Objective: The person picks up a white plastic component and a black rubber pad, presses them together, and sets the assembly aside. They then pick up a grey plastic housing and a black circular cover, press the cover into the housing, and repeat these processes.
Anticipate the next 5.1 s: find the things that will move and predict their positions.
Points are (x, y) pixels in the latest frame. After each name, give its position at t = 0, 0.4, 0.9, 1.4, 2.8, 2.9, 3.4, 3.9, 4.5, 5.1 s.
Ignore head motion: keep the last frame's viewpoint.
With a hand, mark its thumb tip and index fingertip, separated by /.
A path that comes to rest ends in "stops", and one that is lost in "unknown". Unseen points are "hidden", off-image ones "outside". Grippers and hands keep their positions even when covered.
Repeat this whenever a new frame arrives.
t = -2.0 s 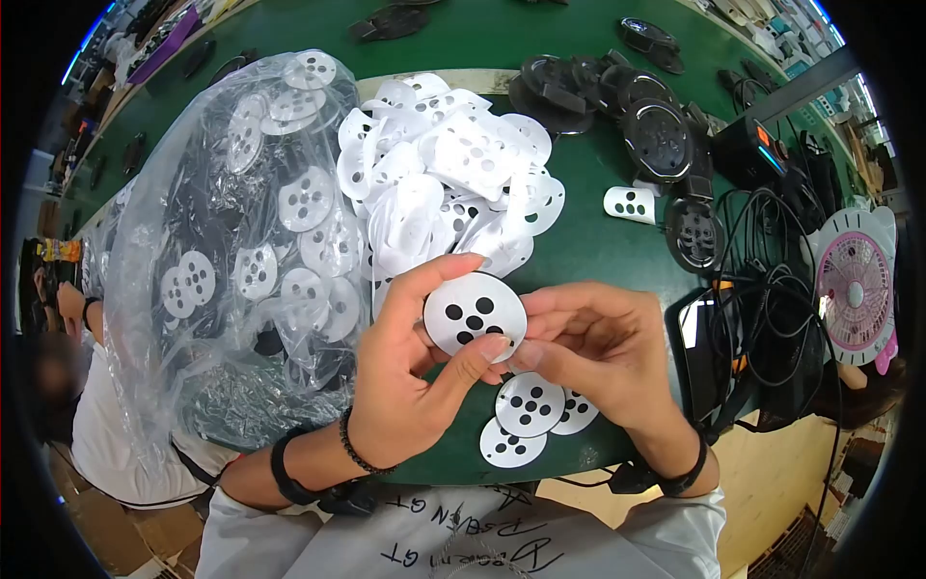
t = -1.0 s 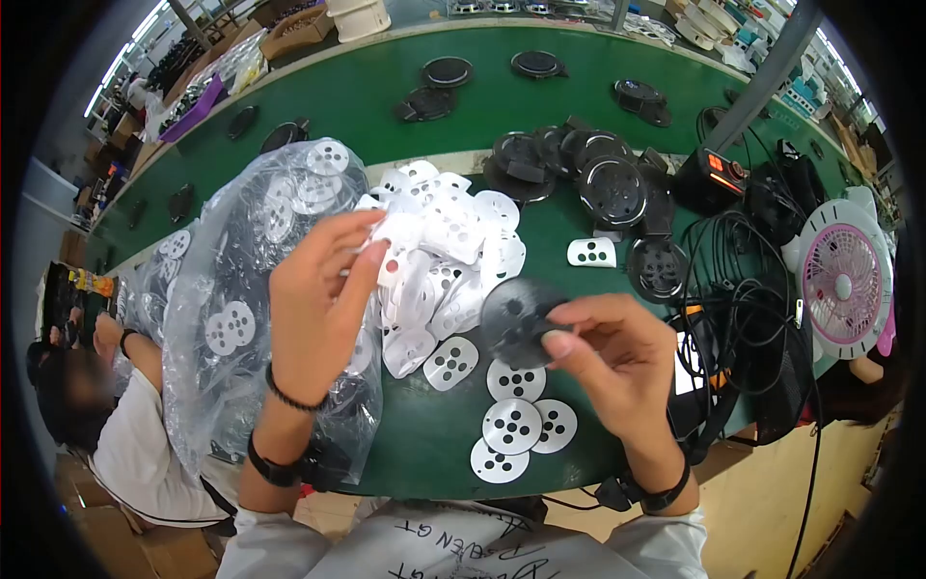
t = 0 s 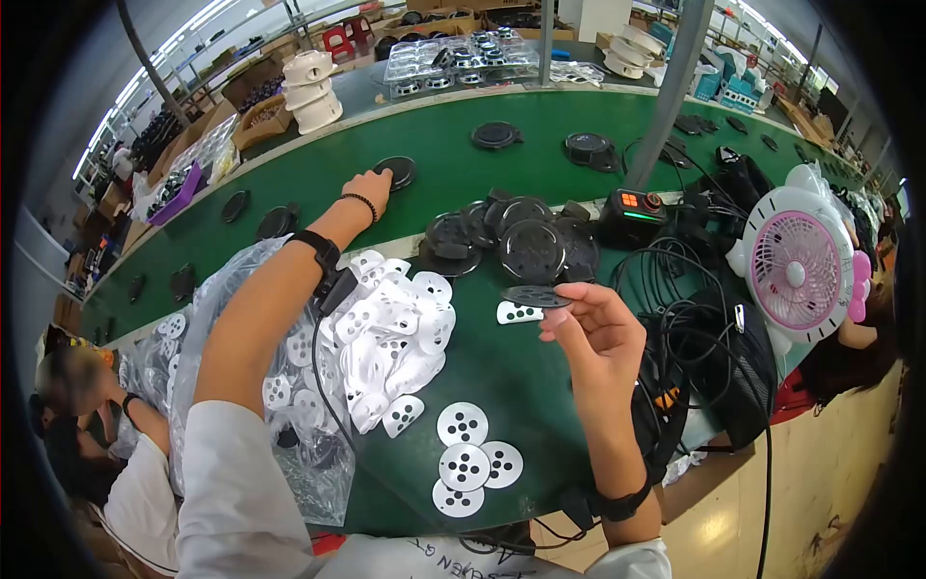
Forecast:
black round rubber pad: (537, 297) (551, 288) (567, 279) (591, 279) (603, 267) (592, 273) (508, 373) (528, 385) (435, 412) (444, 407)
dark round plastic housing: (372, 227) (380, 228) (434, 264) (491, 302) stops
dark round plastic housing: (395, 172) (395, 172) (439, 156) (431, 151) (486, 294) (471, 287) (372, 381) (416, 373) (415, 377) (440, 388)
left hand: (384, 196)/(386, 174) (414, 219)/(383, 173) (453, 173)/(436, 144) (442, 175)/(434, 137) (478, 315)/(479, 283) (457, 315)/(456, 279) (305, 359)/(380, 313) (392, 386)/(397, 358) (385, 400)/(381, 380) (408, 415)/(403, 389)
right hand: (553, 314)/(558, 289) (568, 302)/(575, 280) (586, 292)/(591, 272) (597, 289)/(602, 271) (606, 295)/(637, 241) (596, 303)/(624, 243) (522, 388)/(534, 339) (538, 389)/(544, 335) (461, 421)/(464, 410) (459, 424)/(455, 409)

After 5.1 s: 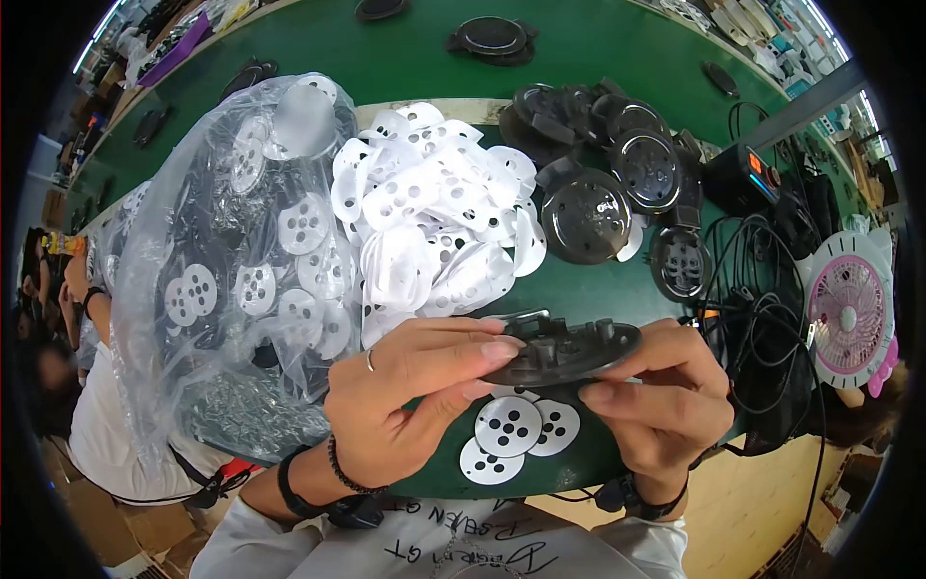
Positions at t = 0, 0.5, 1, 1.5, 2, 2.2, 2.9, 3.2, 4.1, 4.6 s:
black round rubber pad: (557, 381) (562, 392) (559, 380) (562, 379) (548, 364) (556, 371) (561, 373) (562, 365) (621, 2) (621, 2)
dark round plastic housing: (561, 352) (571, 356) (563, 352) (568, 350) (544, 346) (552, 352) (559, 359) (561, 354) (623, 13) (623, 13)
dark round plastic housing: (250, 77) (250, 77) (250, 77) (250, 77) (250, 77) (250, 77) (250, 77) (250, 77) (250, 77) (423, 27)
left hand: (489, 381)/(500, 344) (501, 387)/(514, 361) (501, 388)/(492, 365) (503, 385)/(498, 360) (494, 381)/(473, 356) (501, 384)/(484, 365) (508, 394)/(495, 372) (506, 390)/(491, 368) (420, 47)/(406, 43) (431, 48)/(412, 19)
right hand: (571, 408)/(588, 395) (564, 413)/(588, 410) (571, 388)/(571, 374) (578, 390)/(574, 374) (574, 368)/(613, 328) (577, 368)/(620, 342) (589, 369)/(627, 351) (586, 338)/(630, 289) (637, 303)/(641, 273) (676, 279)/(672, 268)

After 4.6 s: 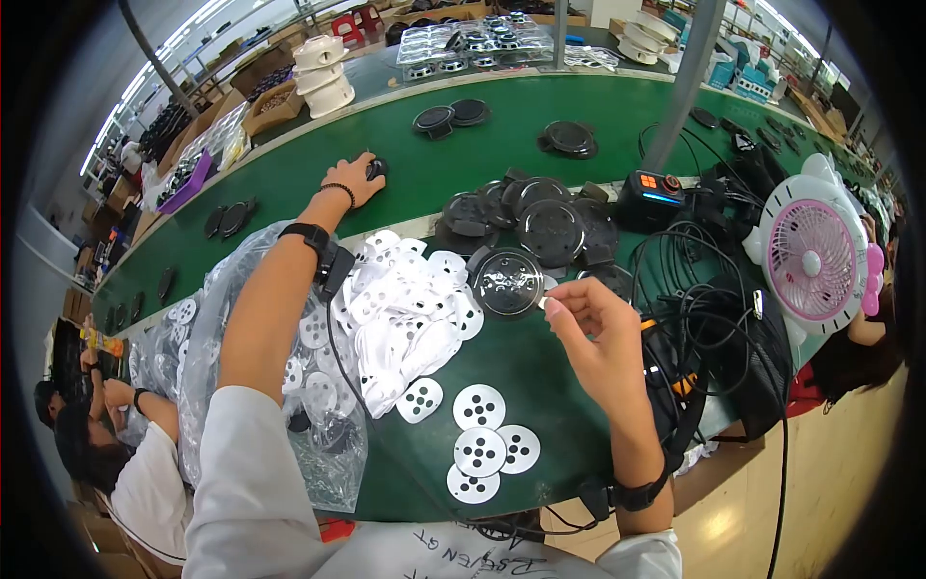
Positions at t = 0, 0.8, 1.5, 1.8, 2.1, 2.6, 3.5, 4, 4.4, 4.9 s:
dark round plastic housing: (372, 169) (521, 267) (507, 270) stops
curled white perforated backing: (548, 289) (548, 289) (583, 276) (417, 322) (429, 324) stops
white perforated backing disc: (479, 452) (479, 452) (479, 452) (479, 452) (479, 452) (455, 406) (420, 376) stops
left hand: (385, 180)/(368, 157) (537, 306)/(537, 225) (358, 368)/(347, 327) (363, 401)/(365, 376) (466, 486)/(437, 424) (462, 418)/(450, 388) (414, 378)/(411, 344) stops
right hand: (552, 305)/(553, 299) (587, 284)/(587, 284) (604, 291)/(610, 287) (439, 324)/(436, 309) (480, 318)/(485, 297) (456, 392)/(459, 360) (444, 388)/(422, 340) stops

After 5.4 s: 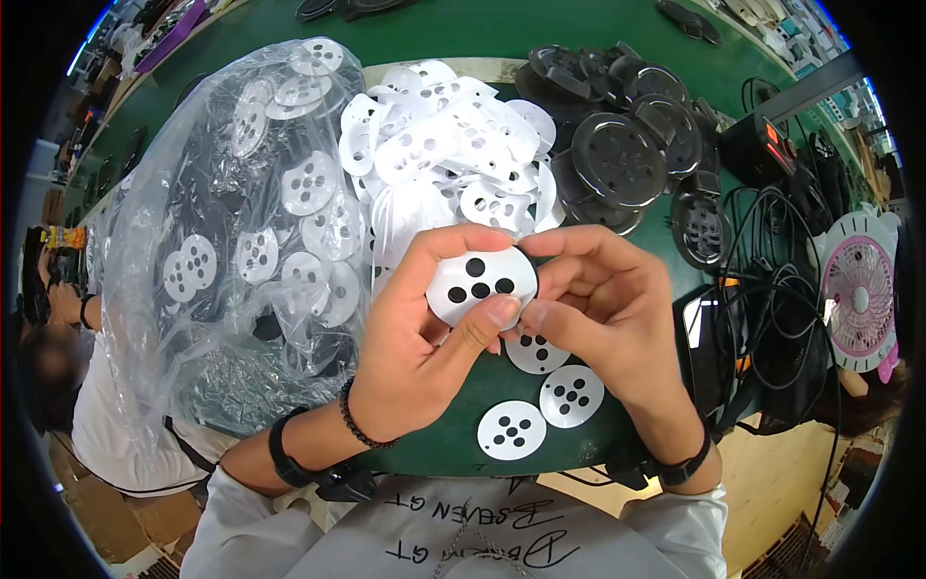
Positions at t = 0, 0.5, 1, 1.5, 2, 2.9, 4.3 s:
dark round plastic housing: (619, 159) (619, 159) (619, 159) (636, 166) (593, 200) (583, 277) (574, 246)
white perforated backing disc: (480, 287) (509, 296) (468, 137) hidden hidden hidden hidden
black round rubber pad: hidden (565, 286) (748, 166) (810, 203) (805, 335) (588, 289) (599, 246)
left hand: (507, 307)/(493, 240) (510, 330)/(520, 270) (461, 180)/(433, 133) (611, 177)/(619, 109) (518, 245)/(495, 141) (485, 303)/(497, 273) (506, 313)/(484, 274)
right hand: (529, 312)/(526, 245) (549, 314)/(575, 275) (766, 212)/(758, 165) (784, 196)/(799, 177) (676, 293)/(713, 241) (586, 352)/(607, 337) (609, 307)/(706, 265)

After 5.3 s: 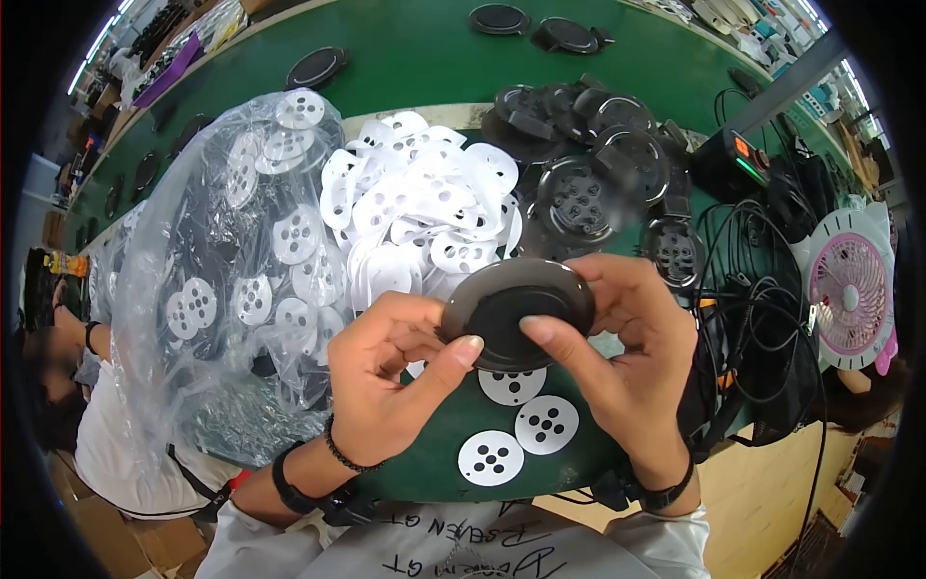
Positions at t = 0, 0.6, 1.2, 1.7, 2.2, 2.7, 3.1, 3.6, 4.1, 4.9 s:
dark round plastic housing: (518, 311) outside stops
dark round plastic housing: (315, 68) (315, 68) (365, 54) (423, 49) (466, 70) (515, 19) (581, 153) (569, 168) stops
black round rubber pad: (518, 327) outside outside outside outside outside outside outside outside hidden
white perforated backing disc: (512, 381) (512, 381) (512, 381) (512, 381) (518, 378) (565, 319) (622, 253) (509, 337) (476, 333) (477, 325)
left hand: (470, 351)/(453, 321) (410, 76)/(408, 83) (372, 78)/(338, 41) (401, 72)/(400, 43) (486, 79)/(431, 20) (540, 50)/outside (605, 140)/(573, 67) (515, 350)/(522, 291) (500, 348)/(490, 270) (497, 335)/(486, 272)
right hand: (536, 323)/(569, 266) (675, 246)/(665, 216) (618, 294)/(626, 283) (615, 290)/(628, 272) (525, 396)/(534, 349) (575, 334)/(597, 308) (657, 260)/(638, 224) (560, 356)/(548, 285) (529, 364)/(505, 295) (527, 362)/(508, 292)

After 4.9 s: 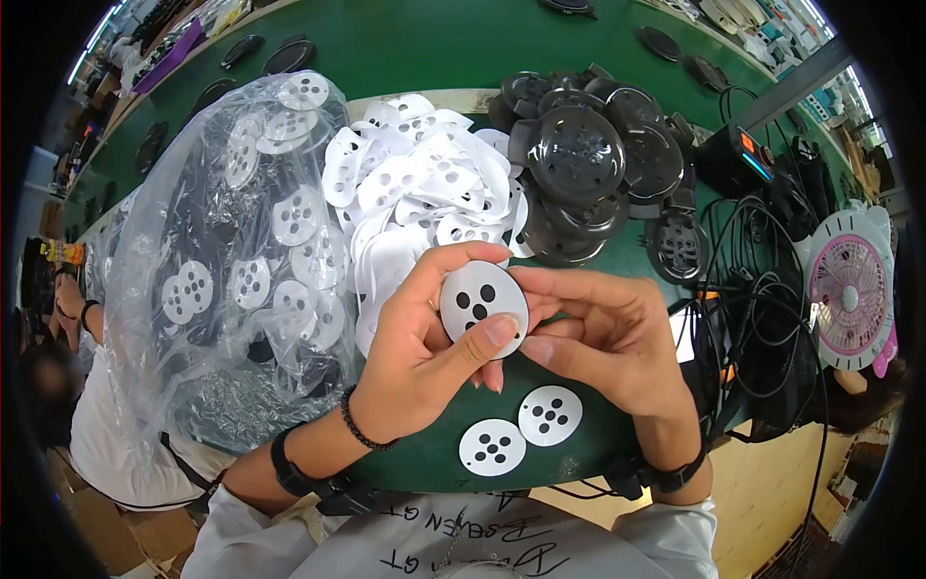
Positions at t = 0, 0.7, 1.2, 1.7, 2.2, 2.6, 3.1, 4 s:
dark round plastic housing: (576, 155) (576, 155) (576, 155) (576, 155) (582, 153) (596, 161) (569, 274) (556, 296)
white perforated backing disc: (483, 308) (507, 281) (533, 297) (412, 174) hidden hidden hidden hidden
black round rubber pad: hidden hidden (542, 286) (596, 252) (724, 209) (680, 240) (573, 319) (568, 328)
left hand: (507, 318)/(494, 255) (502, 335)/(479, 237) (505, 329)/(508, 303) (358, 192)/(363, 181) (573, 130)/(580, 82) (564, 200)/(568, 124) (480, 311)/(491, 270) (501, 330)/(499, 297)
right hand: (536, 347)/(517, 274) (548, 321)/(558, 262) (543, 329)/(565, 298) (661, 279)/(658, 241) (740, 221)/(757, 203) (681, 271)/(714, 198) (597, 330)/(599, 332) (588, 323)/(585, 304)

